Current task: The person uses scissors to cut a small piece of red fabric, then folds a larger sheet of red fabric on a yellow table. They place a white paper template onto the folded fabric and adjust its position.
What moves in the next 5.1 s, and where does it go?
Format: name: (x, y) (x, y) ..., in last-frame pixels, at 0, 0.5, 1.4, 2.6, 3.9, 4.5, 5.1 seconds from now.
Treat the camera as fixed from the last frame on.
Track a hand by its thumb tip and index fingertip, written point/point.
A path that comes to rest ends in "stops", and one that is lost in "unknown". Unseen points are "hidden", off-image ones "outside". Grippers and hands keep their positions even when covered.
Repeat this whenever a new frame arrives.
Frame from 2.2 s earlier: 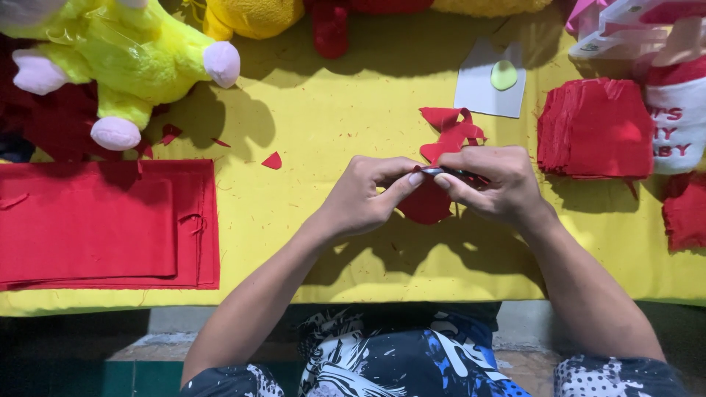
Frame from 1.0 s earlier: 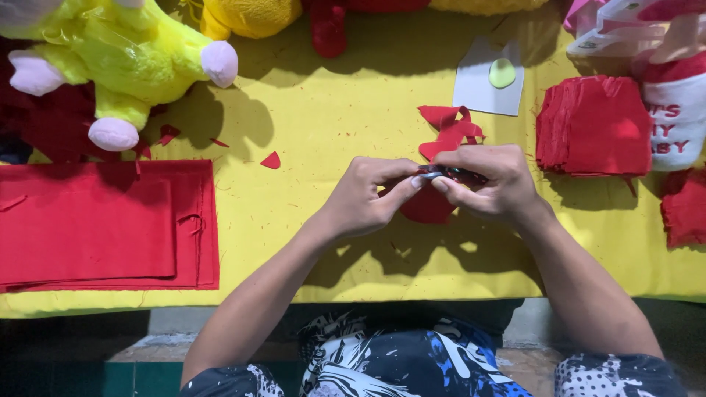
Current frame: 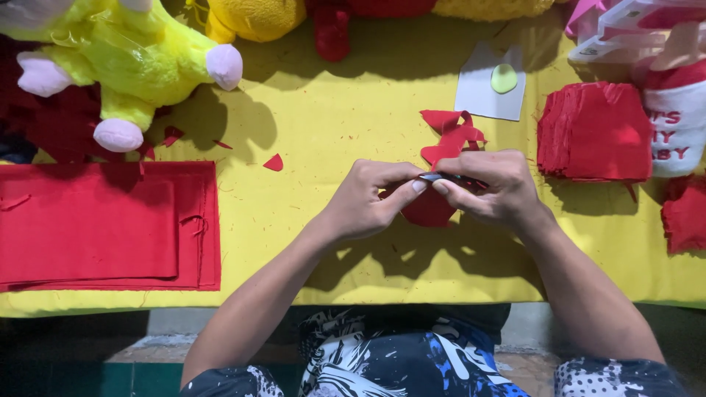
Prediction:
small red shirt-shaped fabric piece: (428, 207) (430, 211) (431, 214) (418, 220) (414, 200) (413, 173) (416, 148)
red and green thread snips: (452, 179) (453, 181) (454, 178) (455, 177) (470, 161) (471, 137) hidden
left hand: (420, 181)/(434, 187) (420, 184)/(432, 193) (422, 182)/(429, 192) (423, 185)/(422, 200) (425, 189)/(424, 169) (395, 170)/(388, 162) (398, 160)/(402, 112)
right hand: (436, 182)/(429, 170) (436, 185)/(431, 172) (436, 184)/(432, 168) (436, 182)/(431, 165) (445, 166)/(433, 150) (454, 140)/(457, 113) (465, 152)/(449, 147)

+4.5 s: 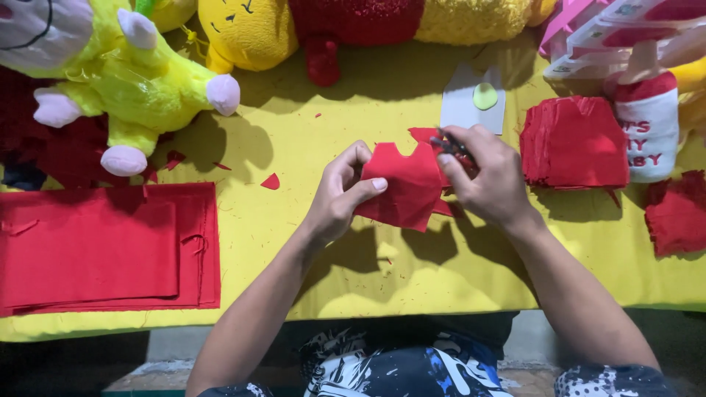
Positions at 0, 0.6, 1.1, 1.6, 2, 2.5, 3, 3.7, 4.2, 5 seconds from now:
small red shirt-shaped fabric piece: (403, 187) (404, 164) (404, 165) (415, 164) (424, 181) (437, 208) (541, 192) (604, 149) (604, 147) (615, 148)
left hand: (385, 185)/(379, 178) (388, 176)/(389, 132) (409, 183)/(396, 129) (399, 183)/(406, 155) (397, 171)/(390, 198) (433, 199)/(435, 192) (548, 171)/(540, 169) (610, 120)/(599, 115) (616, 111)/(608, 92) (609, 129)/(605, 90)
right hand: (441, 156)/(441, 131) (450, 167)/(435, 163) (435, 163)/(433, 161) (450, 156)/(444, 148) (450, 160)/(446, 153) (457, 189)/(448, 179) (564, 203)/(579, 182) (631, 160)/(637, 150) (630, 165)/(638, 156) (646, 188)/(641, 188)

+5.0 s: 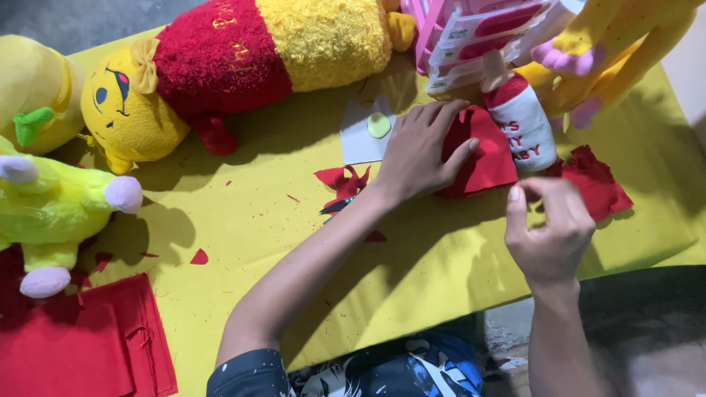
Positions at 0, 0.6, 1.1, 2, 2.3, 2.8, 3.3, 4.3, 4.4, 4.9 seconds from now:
small red shirt-shaped fabric piece: (485, 158) (489, 156) (471, 151) stops
red and green thread snips: (339, 205) (339, 205) (362, 210) (397, 218) (386, 211) (374, 219) stops
ragged red fabric offcut: (347, 185) (347, 185) (347, 185) (329, 212) (313, 224) (295, 240) (307, 249) (334, 247) (336, 249) (356, 248)
left hand: (475, 141)/(466, 105) (484, 134)/(473, 100) (400, 148)/(402, 119) (312, 198)/(319, 186) (293, 210)/(298, 195) (281, 234)/(278, 221) (281, 236)/(268, 225) (321, 256)/(327, 238) (325, 255)/(331, 239) (349, 250)/(351, 230)
right hand: (521, 188)/(519, 187) (474, 201)/(479, 201) (412, 238)/(416, 238) (415, 240)/(417, 225) (387, 247)/(393, 223) (322, 242)/(311, 225) (339, 258)/(328, 253) (344, 250)/(340, 219) (345, 253)/(339, 221) (364, 250)/(359, 219)

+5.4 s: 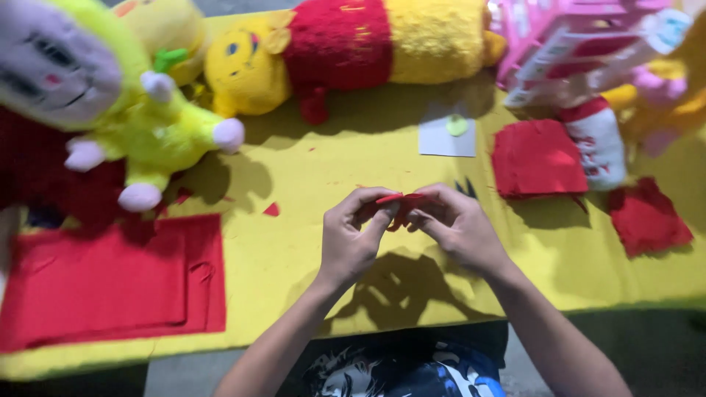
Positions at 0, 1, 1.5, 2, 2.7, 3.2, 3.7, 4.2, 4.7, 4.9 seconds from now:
ragged red fabric offcut: (400, 206) outside hidden hidden hidden hidden hidden hidden hidden hidden
long red fabric strip: (101, 283) (101, 283) (101, 283) (101, 283) (142, 289) (223, 280) (287, 278) (349, 266) (355, 265) (351, 274)
folded red fabric sheet: (200, 285) (200, 285) (200, 285) (200, 285) (200, 285) (203, 309) (207, 335) (273, 317) stops
thin red fabric sliver: (39, 266) (39, 266) (39, 266) (39, 266) (39, 266) (39, 266) (39, 266) (39, 266) (414, 236) (411, 235)
left hand: (396, 206)/(396, 194) outside outside (142, 323)/(127, 306) (129, 344)/(124, 309) (190, 330)/(196, 304) (303, 314)/(309, 287) (404, 306)/(412, 281) (401, 327)/(412, 291) (382, 308)/(386, 276)
right hand: (413, 218)/(407, 199) outside (83, 300)/(83, 299) (163, 276)/(168, 279) (207, 244)/(201, 253) (281, 219)/(289, 230) (387, 226)/(379, 231) (437, 239)/(437, 233) (411, 240)/(410, 232) (403, 239)/(408, 232)

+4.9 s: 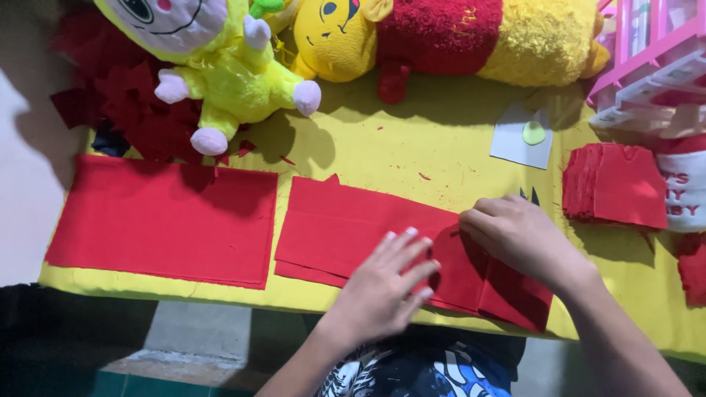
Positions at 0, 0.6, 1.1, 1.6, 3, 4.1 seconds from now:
long red fabric strip: (403, 237) (403, 237) (403, 237) (411, 249) (419, 230) (419, 236)
thin red fabric sliver: (456, 232) (270, 197) hidden hidden hidden hidden
left hand: (432, 293)/(441, 263) (387, 271)/(375, 231) (364, 258)/(348, 222) (385, 253)/(374, 249) (346, 215)/(337, 175) (339, 236)/(334, 205)
right hand: (462, 231)/(468, 225) (260, 187)/(254, 186) (233, 191)/(199, 181) (413, 264)/(405, 230) (472, 203)/(470, 195) (419, 279)/(402, 254)

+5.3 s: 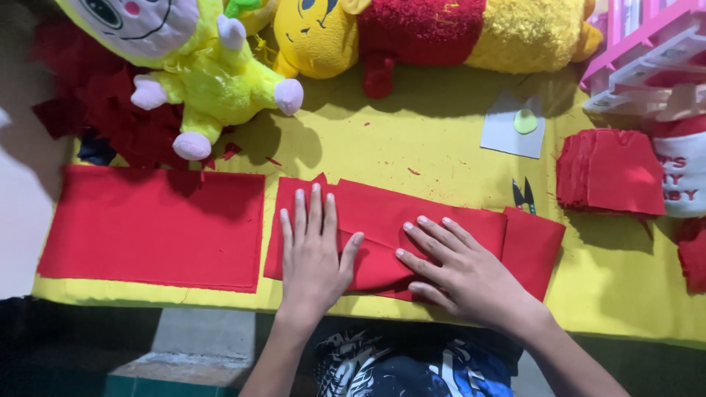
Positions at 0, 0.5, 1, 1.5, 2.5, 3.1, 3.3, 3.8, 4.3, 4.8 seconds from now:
long red fabric strip: (408, 234) (409, 241) (402, 229) (455, 182) (446, 234) (382, 243) (368, 235) (342, 244) (352, 255) (372, 258)
left hand: (361, 235)/(328, 193) (352, 253)/(323, 222) (331, 222)/(303, 200) (428, 284)/(432, 226) (347, 232)/(349, 223) (293, 244)/(292, 218) (304, 230)/(302, 219) (280, 214)/(271, 218) (313, 232)/(297, 222) (361, 244)/(361, 230)
right hand: (410, 291)/(396, 252) (461, 239)/(469, 221) (434, 272)/(444, 250) (508, 231)/(505, 216) (572, 247)/(580, 227) (486, 274)/(476, 309) (503, 272)/(487, 296) (478, 257)/(476, 248) (470, 286)/(475, 257) (510, 265)/(496, 255)

